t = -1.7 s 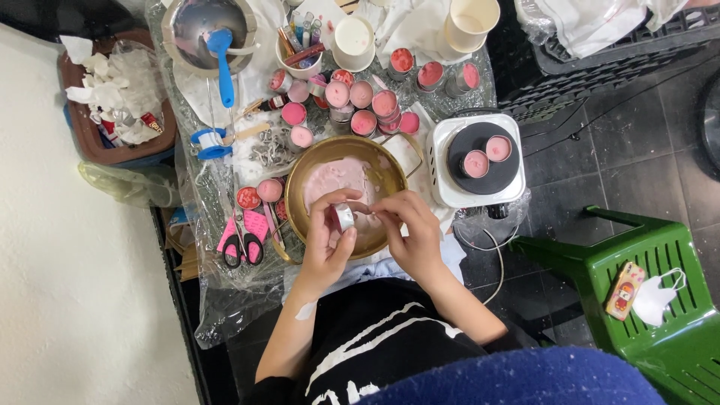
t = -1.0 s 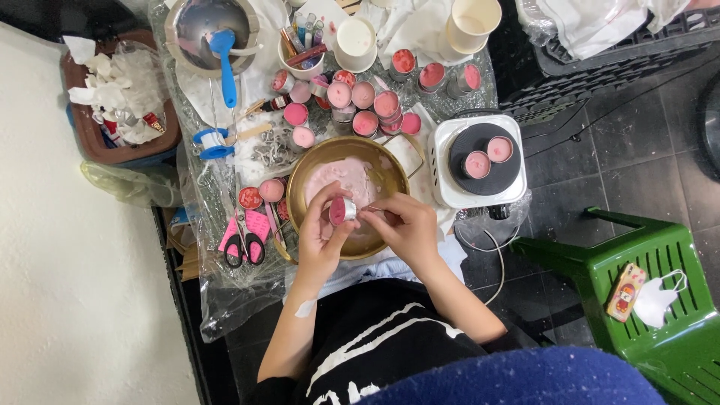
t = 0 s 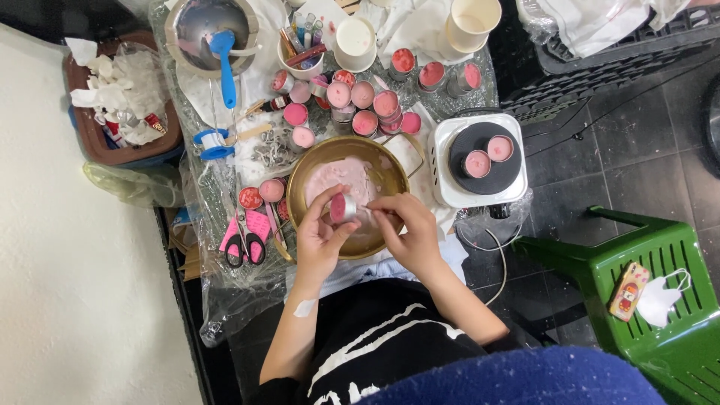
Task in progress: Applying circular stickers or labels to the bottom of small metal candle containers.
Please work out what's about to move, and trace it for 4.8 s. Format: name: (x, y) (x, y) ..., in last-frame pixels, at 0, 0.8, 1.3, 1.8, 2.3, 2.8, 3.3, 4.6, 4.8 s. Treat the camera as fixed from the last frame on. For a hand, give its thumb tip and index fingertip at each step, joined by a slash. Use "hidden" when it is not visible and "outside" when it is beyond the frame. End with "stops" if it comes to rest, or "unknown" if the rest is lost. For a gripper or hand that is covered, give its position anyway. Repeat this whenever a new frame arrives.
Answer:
dark pink tealight candle in metal cup: (342, 208) (353, 214) (336, 205) (341, 207) (344, 212) (352, 216) (342, 217) (344, 223) (345, 224)
thin metal pick tool: (367, 208) (375, 208) (369, 208) (368, 205) (369, 205) (374, 209) (364, 229) hidden hidden
left hand: (355, 224)/(340, 187) (365, 227)/(354, 193) (350, 221)/(331, 187) (354, 220)/(329, 187) (355, 222)/(333, 194) (364, 229)/(342, 198) (355, 231)/(339, 197) (358, 227)/(339, 208) (359, 230)/(338, 212)
right hand: (378, 213)/(374, 205) (376, 208)/(375, 203) (368, 208)/(376, 204) (372, 213)/(370, 202) (368, 215)/(372, 201) (374, 212)/(378, 213) (369, 229)/(369, 223) stops

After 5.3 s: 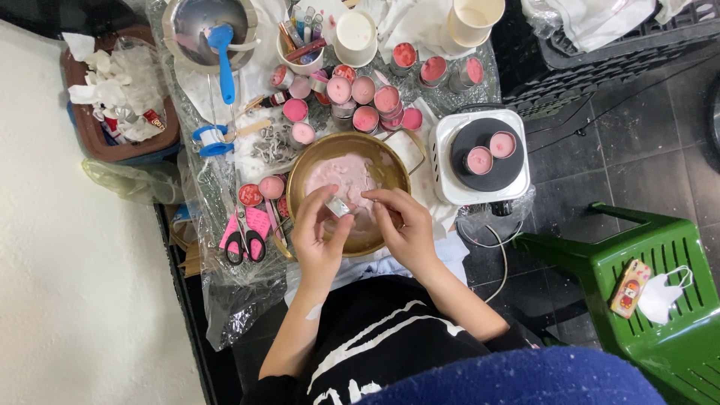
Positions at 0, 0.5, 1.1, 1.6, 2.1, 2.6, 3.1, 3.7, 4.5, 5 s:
thin metal pick tool: (367, 199) (366, 205) (364, 209) (363, 213) (361, 218) (366, 210) (367, 202) (361, 210) (362, 211) (358, 216)
left hand: (351, 218)/(329, 185) (355, 219)/(332, 184) (354, 223)/(335, 185) (349, 218)/(339, 183) (352, 220)/(346, 187) (355, 221)/(348, 200) (339, 224)/(336, 193) (329, 222)/(333, 191) (314, 212)/(323, 184) (307, 214)/(328, 185)
right hand: (377, 205)/(367, 195) (365, 208)/(371, 201) (371, 210)/(365, 190) (374, 212)/(379, 196) (366, 219)/(363, 211) (374, 211)/(369, 204) (373, 206)/(371, 199) (369, 215)/(368, 204) (367, 218)/(364, 208) (364, 220)/(364, 213)

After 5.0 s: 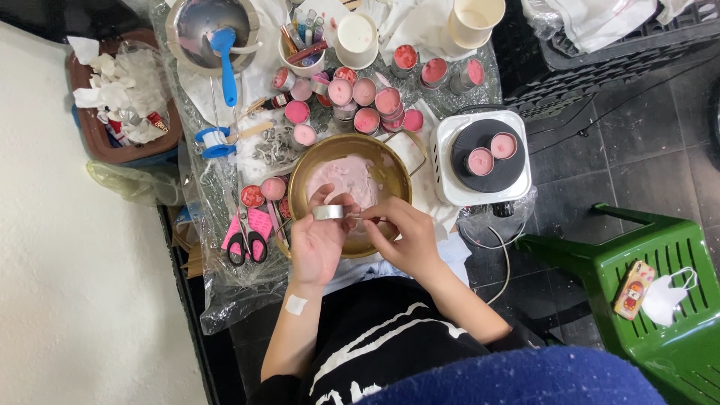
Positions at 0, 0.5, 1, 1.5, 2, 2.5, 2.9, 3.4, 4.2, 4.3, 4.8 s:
dark pink tealight candle in metal cup: (327, 213) (331, 215) (345, 217) (351, 211) (352, 216) (350, 221) (341, 218) stops
thin metal pick tool: (360, 217) (357, 219) (363, 219) (365, 223) (366, 216) (367, 208) (368, 203) (376, 210) hidden hidden hidden
left hand: (309, 215)/(331, 186) (312, 210)/(338, 198) (328, 211)/(348, 197) (351, 222)/(351, 188) (354, 225)/(357, 197) (359, 227)/(358, 208) (356, 226)/(337, 202) (354, 222)/(324, 198) (366, 229)/(339, 199) (369, 231)/(342, 198) (359, 230)/(339, 195)
right hand: (367, 221)/(367, 214) (364, 224)/(363, 217) (367, 224)/(364, 216) (369, 223)/(365, 216) (367, 227)/(364, 222) (369, 226)/(367, 221) (379, 210)/(369, 198) (372, 212)/(381, 212) (367, 227)/(361, 212) (365, 228)/(361, 214) (376, 216)/(372, 190)

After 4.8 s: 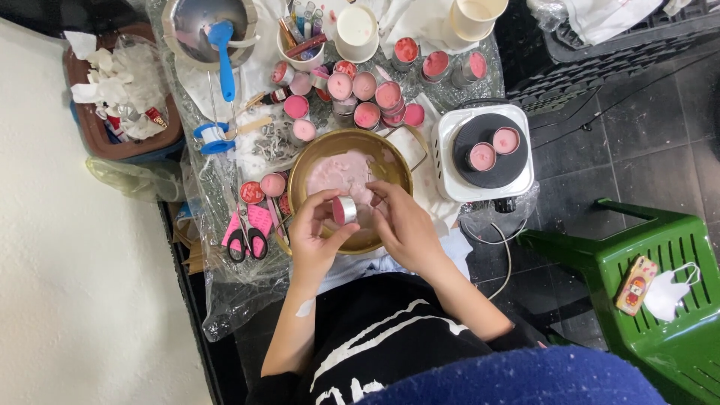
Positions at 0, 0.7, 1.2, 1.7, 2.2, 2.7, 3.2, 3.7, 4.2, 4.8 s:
dark pink tealight candle in metal cup: (344, 210) (341, 211) (345, 209) (349, 210) (348, 210) (341, 213) (331, 208) (332, 209) (348, 202) (357, 198)
thin metal pick tool: hidden (367, 201) (368, 203) (370, 204) (371, 205) (363, 203) (367, 206) (370, 203) (381, 217) (383, 211)
left hand: (359, 226)/(338, 191) (357, 229)/(334, 195) (358, 226)/(338, 187) (361, 224)/(346, 192) (358, 224)/(346, 195) (339, 222)/(337, 204) (320, 210)/(326, 193) (311, 206)/(327, 190) (339, 210)/(337, 184) (334, 215)/(331, 183)
right hand: (376, 212)/(372, 187) (377, 208)/(367, 197) (367, 223)/(363, 217) (373, 217)/(368, 211) (375, 208)/(377, 202) (371, 210)/(370, 202) (374, 211)/(372, 206) (369, 209)/(364, 197) (358, 222)/(361, 184) (365, 216)/(369, 184)

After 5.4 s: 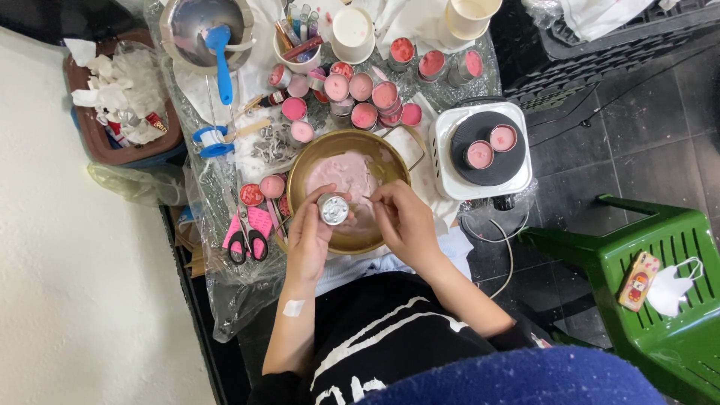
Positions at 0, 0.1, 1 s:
dark pink tealight candle in metal cup: (333, 209) (331, 210) (350, 214)
left hand: (310, 204)/(333, 187) (309, 204)/(332, 188) (337, 215)/(348, 194)

